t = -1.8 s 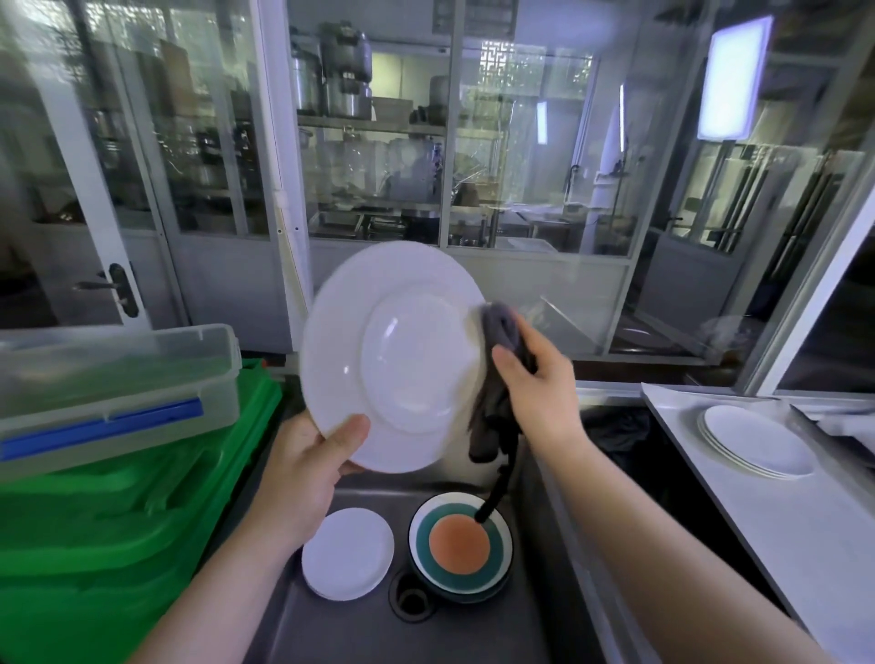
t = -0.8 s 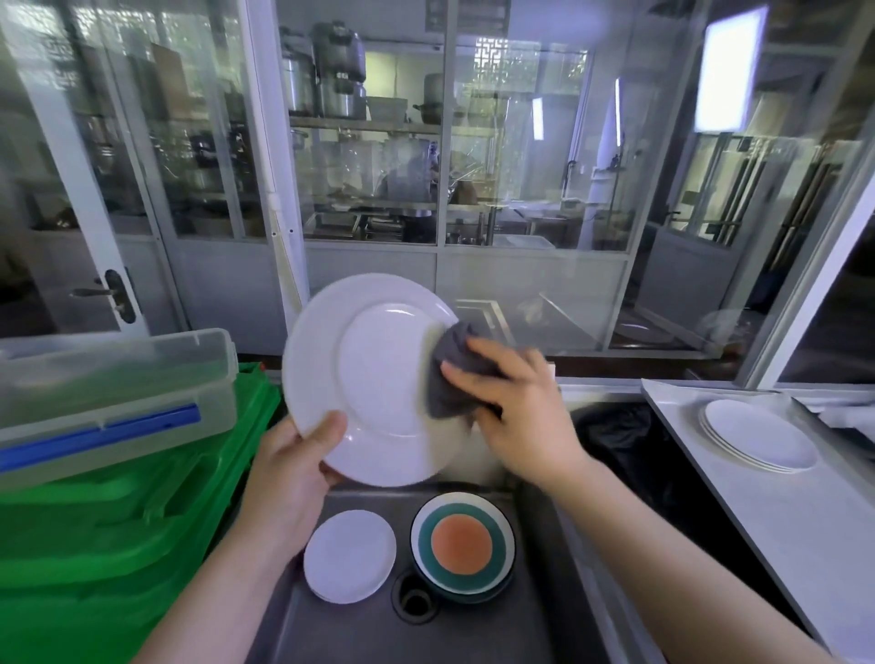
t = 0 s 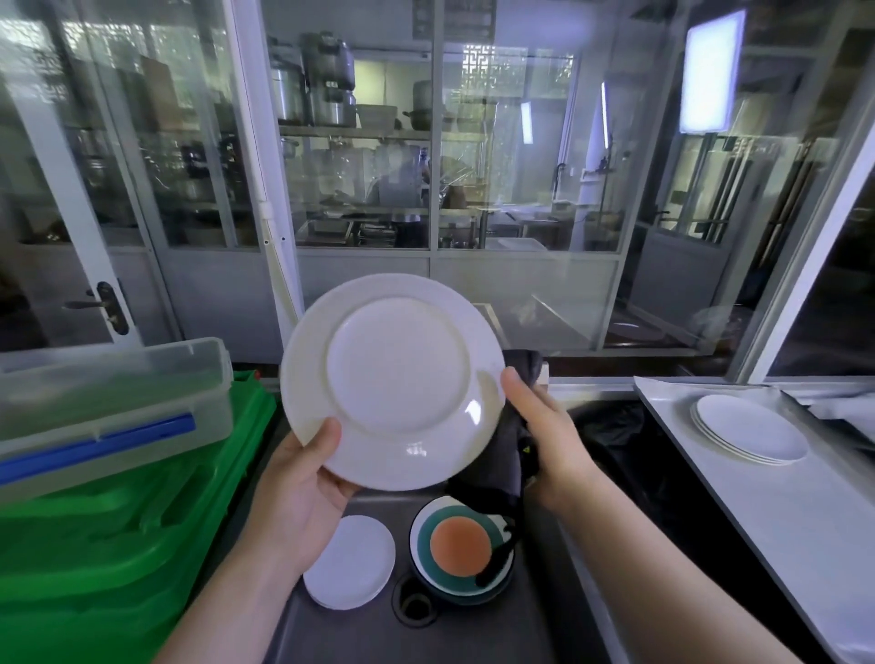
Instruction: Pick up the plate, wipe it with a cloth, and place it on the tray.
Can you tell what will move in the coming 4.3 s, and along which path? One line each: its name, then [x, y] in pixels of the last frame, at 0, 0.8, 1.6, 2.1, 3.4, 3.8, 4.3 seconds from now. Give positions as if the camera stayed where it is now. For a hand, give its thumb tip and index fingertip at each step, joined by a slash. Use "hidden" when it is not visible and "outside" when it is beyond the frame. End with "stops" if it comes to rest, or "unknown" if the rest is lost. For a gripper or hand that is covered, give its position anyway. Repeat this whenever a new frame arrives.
white plate: [392, 381] [409, 424] [377, 324] [442, 374] [522, 411] [534, 407] [516, 415]
dark gray cloth: [500, 452] [537, 376] [414, 436] [454, 466] [587, 424] [500, 437] [542, 482]
left hand: [331, 423]/[351, 387] [331, 382]/[355, 377] [376, 378]/[400, 377] [444, 447]/[443, 407] [476, 478]/[508, 448] [485, 496]/[522, 466] [490, 485]/[511, 454]
right hand: [491, 376]/[488, 377] [510, 343]/[509, 339] [406, 418]/[421, 345] [457, 392]/[440, 389] [578, 435]/[600, 379] [530, 472]/[497, 441] [564, 526]/[541, 481]

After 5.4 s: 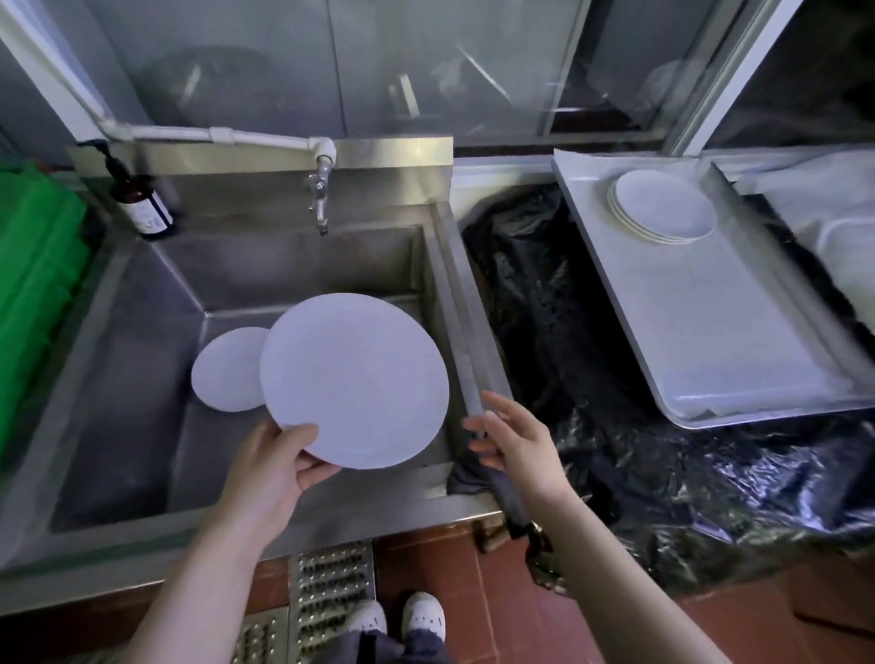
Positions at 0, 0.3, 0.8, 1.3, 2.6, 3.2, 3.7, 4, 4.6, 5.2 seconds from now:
white plate: [354, 379] [398, 372] [535, 301] [681, 237] [655, 212] [658, 201] stops
white plate: [230, 368] [230, 368] [230, 368] [230, 368] [230, 368] [230, 368] [230, 368] [230, 368] [230, 368] [248, 365]
left hand: [317, 425]/[319, 392] [336, 403]/[352, 380] [486, 321]/[481, 258] [634, 241]/[656, 209] [608, 273]/[606, 231] [604, 276]/[594, 243] [469, 341]/[460, 304] [284, 452]/[272, 405] [81, 513]/[87, 487] [123, 468]/[130, 446]
right hand: [483, 412]/[477, 396] [470, 401]/[460, 379] [607, 345]/[610, 312] [737, 266]/[742, 244] [703, 233]/[707, 233] [666, 256]/[676, 239] [548, 297]/[531, 280] [376, 382]/[365, 367] [279, 416]/[269, 421] [259, 379]/[274, 386]

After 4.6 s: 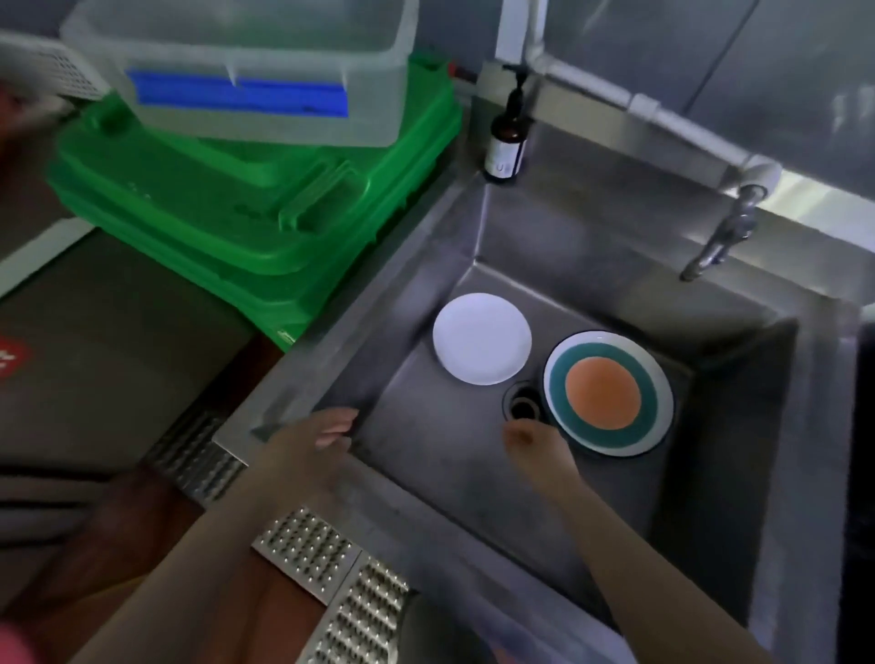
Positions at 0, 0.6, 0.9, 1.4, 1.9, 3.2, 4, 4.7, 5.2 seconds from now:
white plate: [481, 338] [484, 343] [484, 344] [482, 347] [478, 352] [491, 303] [556, 352] [770, 424] [767, 372]
left hand: [340, 446]/[351, 420] [370, 399]/[383, 382] [375, 401]/[386, 385] [373, 411]/[384, 395] [373, 405]/[386, 382] [349, 277]/[362, 283] [390, 290]/[415, 235] [635, 361]/[747, 344] [665, 372]/[667, 387]
right hand: [510, 444]/[501, 445] [487, 363]/[495, 379] [487, 364]/[498, 374] [493, 366]/[498, 375] [487, 375]/[491, 375] [565, 357]/[554, 350] [710, 455]/[799, 413] outside outside

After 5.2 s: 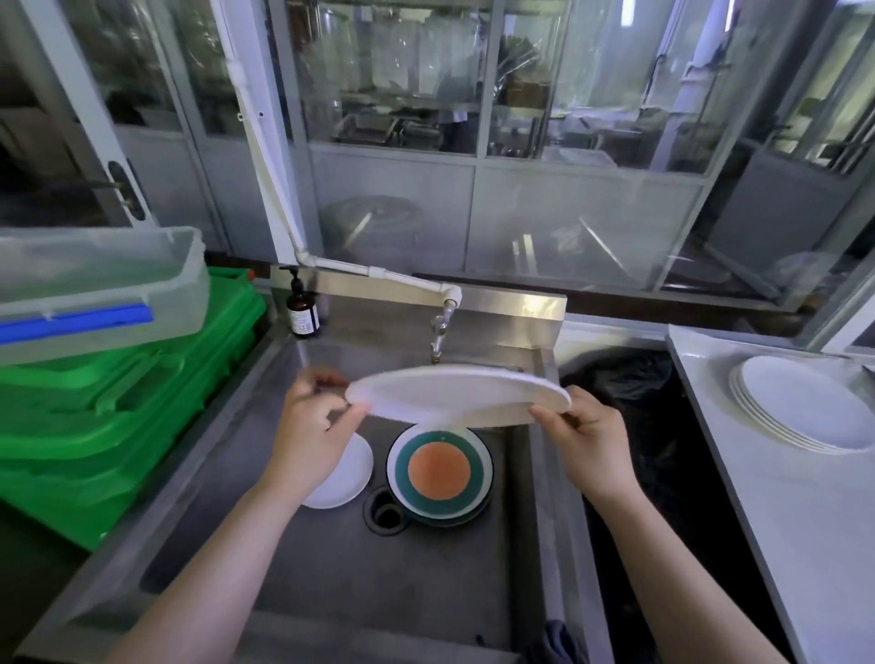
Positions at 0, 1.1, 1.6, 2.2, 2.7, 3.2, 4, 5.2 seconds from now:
white plate: [457, 394] [409, 466] [386, 471] [359, 310] [288, 117] [175, 78] [192, 171] [212, 236]
dark gray cloth: [554, 645] outside outside [465, 329] [401, 109] [187, 218] [221, 144] [199, 102]
left hand: [359, 404]/[362, 412] [342, 496]/[363, 462] [319, 506]/[346, 466] [306, 407]/[321, 342] [233, 248]/[216, 146] [203, 238]/[157, 138] [173, 293]/[182, 208] [182, 339]/[214, 269]
right hand: [534, 409]/[526, 404] [540, 662]/[562, 611] outside/[550, 611] [494, 357]/[503, 291] [440, 185]/[444, 96] [284, 272]/[247, 220] [303, 202]/[283, 131] [276, 146]/[281, 64]

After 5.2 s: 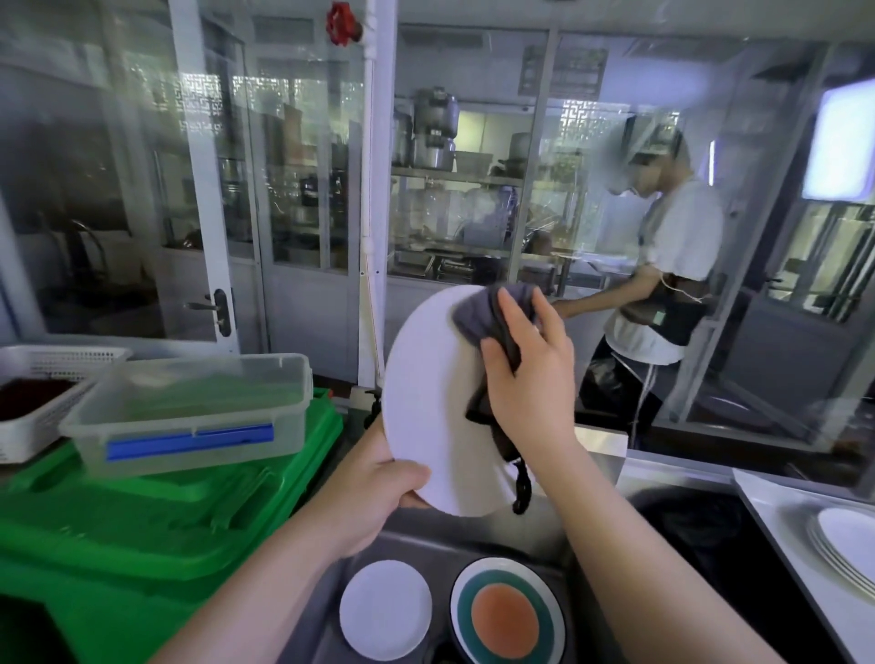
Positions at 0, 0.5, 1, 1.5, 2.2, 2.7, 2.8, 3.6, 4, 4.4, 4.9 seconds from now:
white plate: [448, 400] [446, 391] [438, 366] [404, 361] [433, 373] [437, 400] [439, 394] [380, 360] [371, 363] [409, 384] [412, 401]
dark gray cloth: [489, 326] [450, 337] [376, 390] [404, 430] [486, 393] [519, 446] [529, 438] [479, 376] [422, 429] [405, 426] [421, 402]
left hand: [423, 481]/[443, 423] [413, 471]/[430, 415] [405, 467]/[417, 414] [332, 386]/[376, 374] [388, 415]/[411, 371] [374, 457]/[416, 396] [372, 448]/[390, 365] [334, 380]/[345, 352] [340, 394]/[347, 368] [369, 422]/[388, 394] [379, 436]/[401, 416]
right hand: [491, 337]/[503, 287] [462, 362]/[455, 310] [400, 420]/[372, 365] [434, 447]/[391, 425] [510, 357]/[520, 321] [499, 377]/[496, 363] [509, 380]/[503, 359] [484, 414]/[482, 352] [460, 463]/[417, 410] [452, 451]/[400, 409] [468, 427]/[418, 377]

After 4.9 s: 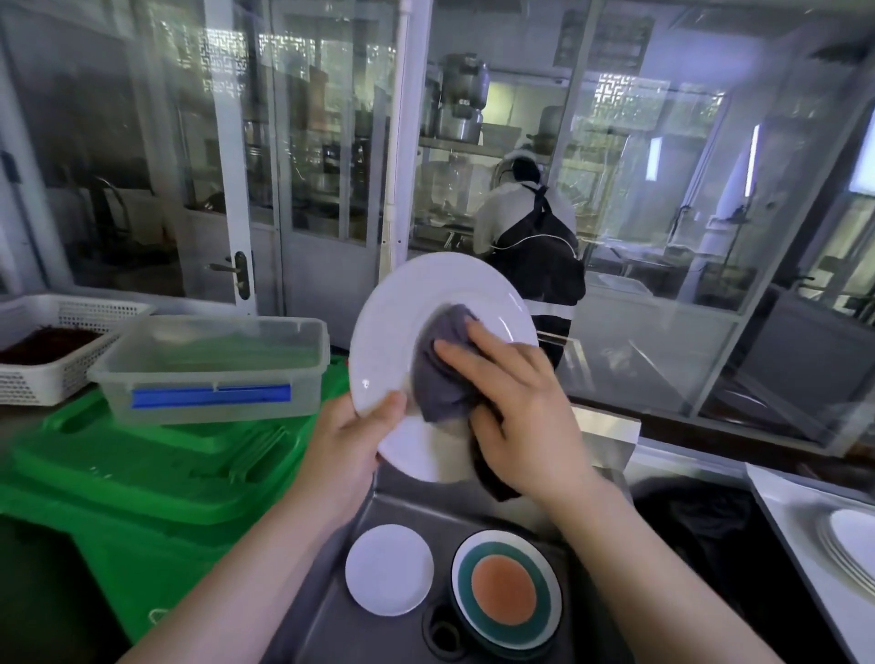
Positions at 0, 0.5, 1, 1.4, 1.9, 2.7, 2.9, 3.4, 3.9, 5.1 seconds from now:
white plate: [437, 366] [402, 352] [448, 386] [407, 393] [401, 354] [489, 412] [487, 399] [488, 330] [486, 357] [513, 392]
dark gray cloth: [446, 367] [485, 458] [388, 371] [481, 331] [436, 433] [622, 443] [623, 393] [545, 401] [551, 424] [559, 504]
left hand: [403, 397]/[425, 379] [374, 393]/[386, 376] [418, 429]/[418, 427] [377, 422]/[393, 401] [352, 381]/[366, 353] [379, 372]/[422, 378] [396, 363]/[432, 355] [456, 346]/[465, 340] [466, 374]/[474, 374] [439, 399]/[452, 393]
right hand: [492, 395]/[444, 342] [496, 417]/[491, 391] [423, 415]/[381, 355] [487, 348]/[475, 291] [459, 466]/[432, 396] [589, 377]/[558, 379] [608, 349]/[597, 347] [528, 421]/[547, 351] [532, 415]/[546, 357] [584, 429]/[572, 403]

